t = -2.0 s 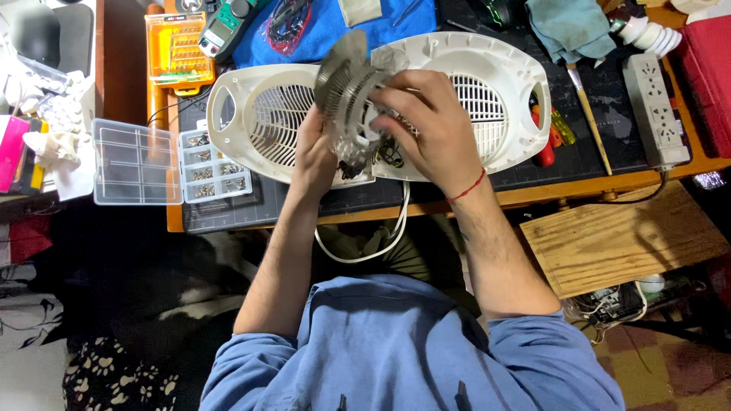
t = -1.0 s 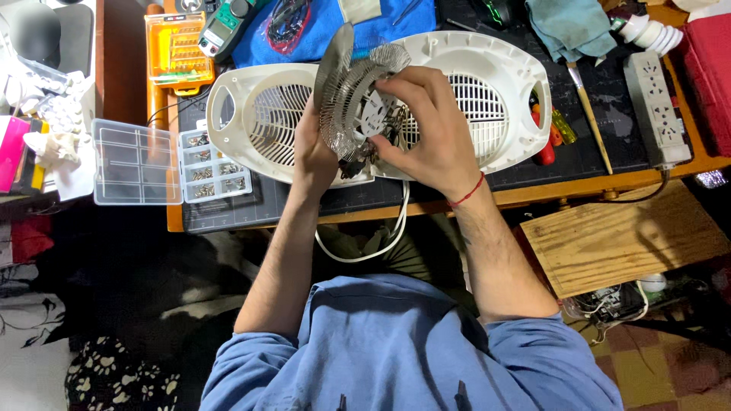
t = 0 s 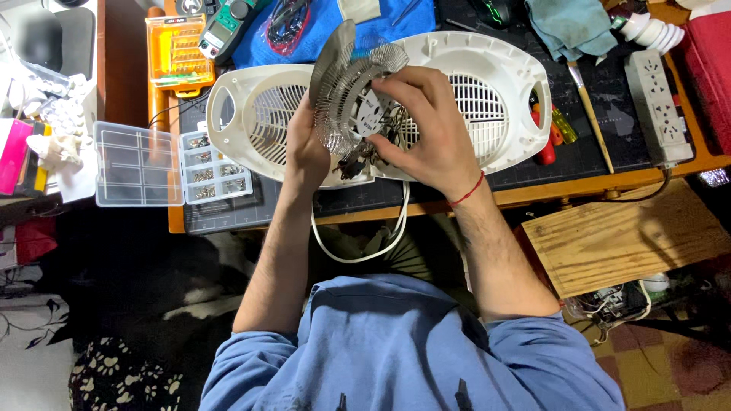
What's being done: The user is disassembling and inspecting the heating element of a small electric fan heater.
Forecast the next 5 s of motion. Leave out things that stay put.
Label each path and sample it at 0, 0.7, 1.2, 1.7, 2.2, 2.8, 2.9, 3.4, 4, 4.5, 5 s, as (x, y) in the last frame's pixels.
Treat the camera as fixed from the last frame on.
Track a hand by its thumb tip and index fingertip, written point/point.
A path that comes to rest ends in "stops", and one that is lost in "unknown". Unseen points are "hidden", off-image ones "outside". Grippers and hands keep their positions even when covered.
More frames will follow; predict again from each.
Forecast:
round metal heating element and fan assembly: (352, 92) (354, 91) (352, 91) (358, 90) (357, 90) (347, 102) (355, 107) (416, 108) (415, 114) stops
left hand: (334, 104)/(336, 73) (326, 125)/(334, 76) (321, 121)/(323, 84) (339, 106)/(341, 76) (339, 102)/(343, 77) (324, 115)/(325, 81) (330, 116)/(334, 85) (379, 124)/(378, 87) (377, 131)/(378, 97) (377, 130)/(371, 104) (380, 131)/(368, 104)
right hand: (367, 132)/(377, 83) (370, 128)/(380, 79) (371, 128)/(380, 80) (375, 128)/(388, 78) (377, 128)/(389, 73) (371, 136)/(373, 86) (375, 137)/(378, 89) (425, 150)/(450, 101) (421, 151)/(458, 107) (418, 154)/(455, 110) (418, 154)/(452, 111)

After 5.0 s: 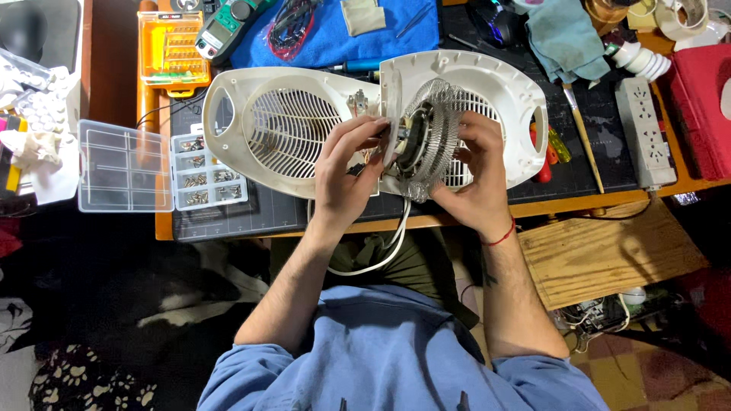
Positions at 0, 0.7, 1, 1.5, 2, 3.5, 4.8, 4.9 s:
round metal heating element and fan assembly: (424, 137) (422, 138) (419, 138) (418, 136) (407, 126) (346, 113) stops
left hand: (390, 149)/(381, 122) (390, 149)/(382, 124) (389, 150)/(375, 119) (385, 144)/(377, 113) (377, 140)/(372, 108) (339, 130)/(334, 100) (328, 129)/(321, 100) (328, 129)/(320, 100)
right hand: (424, 172)/(463, 133) (426, 174)/(459, 135) (429, 173)/(459, 133) (426, 169)/(458, 127) (414, 167)/(444, 123) (376, 148)/(394, 100) (378, 147)/(397, 115) (378, 148)/(397, 115)

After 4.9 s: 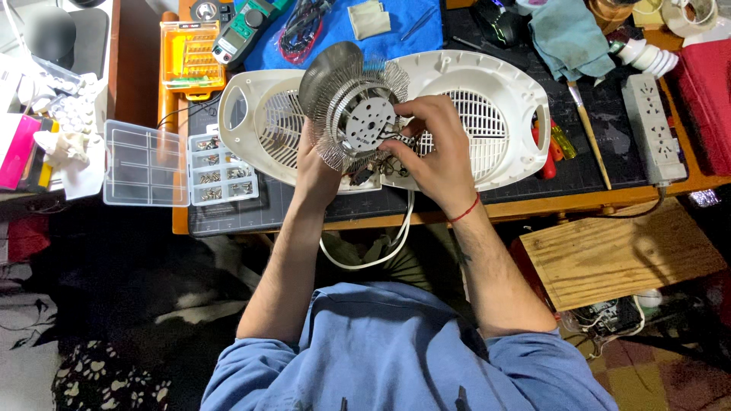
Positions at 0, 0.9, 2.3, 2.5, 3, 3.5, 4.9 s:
round metal heating element and fan assembly: (355, 108) (357, 109) (358, 111) (358, 110) (358, 112) (358, 111) (371, 109)
left hand: (334, 125)/(327, 98) (336, 117)/(344, 99) (336, 106)/(347, 89) (328, 104)/(342, 89) (335, 109)/(345, 93) (333, 115)/(339, 92) (355, 124)/(359, 100)
right hand: (379, 139)/(397, 107) (384, 135)/(399, 106) (382, 138)/(396, 111) (381, 139)/(394, 111) (382, 140)/(395, 113) (380, 140)/(395, 115) (373, 154)/(402, 93)

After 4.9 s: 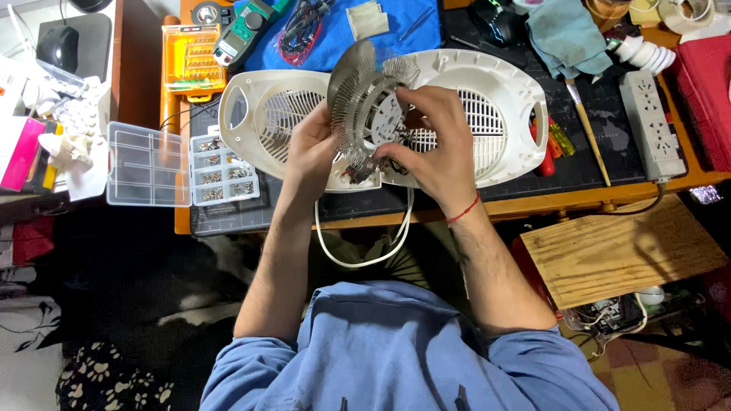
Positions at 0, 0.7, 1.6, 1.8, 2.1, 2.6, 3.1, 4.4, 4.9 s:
round metal heating element and fan assembly: (370, 108) (382, 102) (387, 103) (384, 101) (377, 98) (385, 98) (377, 96) (377, 100) (386, 104)
left hand: (354, 124)/(358, 100) (355, 121)/(370, 94) (390, 147)/(372, 90) (398, 168)/(362, 88) (388, 141)/(362, 87) (397, 141)/(369, 86) (386, 131)/(351, 82) (387, 141)/(362, 89) (361, 134)/(364, 84)
right hand: (372, 152)/(401, 92) (385, 142)/(417, 84) (392, 139)/(421, 83) (387, 139)/(417, 84) (392, 137)/(414, 85) (404, 131)/(421, 90) (400, 131)/(407, 104) (381, 141)/(403, 91) (391, 139)/(423, 84)

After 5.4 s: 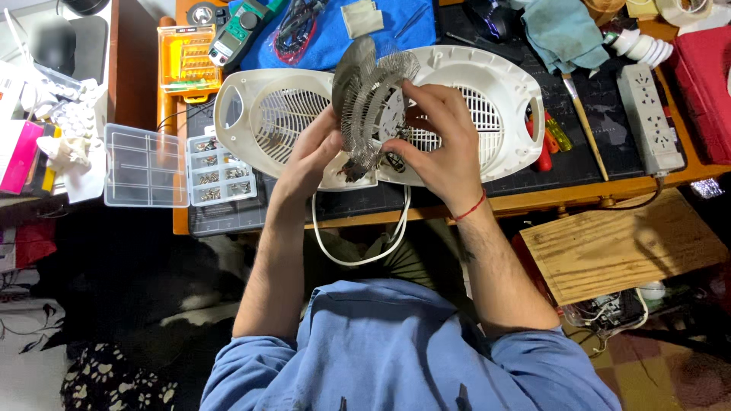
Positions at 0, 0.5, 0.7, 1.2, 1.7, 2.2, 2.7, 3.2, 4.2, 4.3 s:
left hand: (349, 133)/(362, 88) (346, 122)/(361, 101) (341, 120)/(357, 101) (350, 122)/(359, 102) (361, 122)/(368, 100) (351, 119)/(362, 99) (349, 118)/(362, 102) (341, 121)/(359, 107) (342, 117)/(360, 108) (344, 116)/(361, 105)
right hand: (376, 144)/(406, 83) (379, 141)/(406, 83) (376, 144)/(403, 86) (379, 144)/(399, 92) (381, 142)/(403, 90) (381, 143)/(405, 89) (384, 143)/(404, 93) (381, 146)/(400, 96) (379, 146)/(397, 101) (379, 145)/(400, 95)

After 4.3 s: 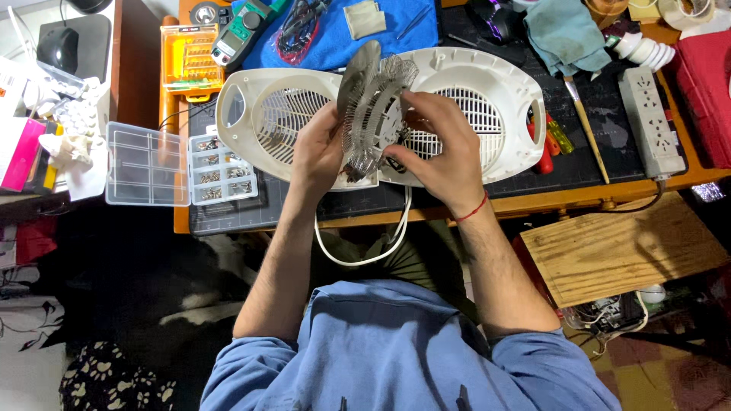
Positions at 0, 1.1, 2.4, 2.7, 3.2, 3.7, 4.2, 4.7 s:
left hand: (347, 117)/(363, 106) (393, 154)/(356, 88) (385, 144)/(358, 92) (389, 147)/(361, 95) (384, 143)/(348, 94) (386, 149)/(363, 97) (387, 155)/(364, 96) (380, 152)/(359, 97)

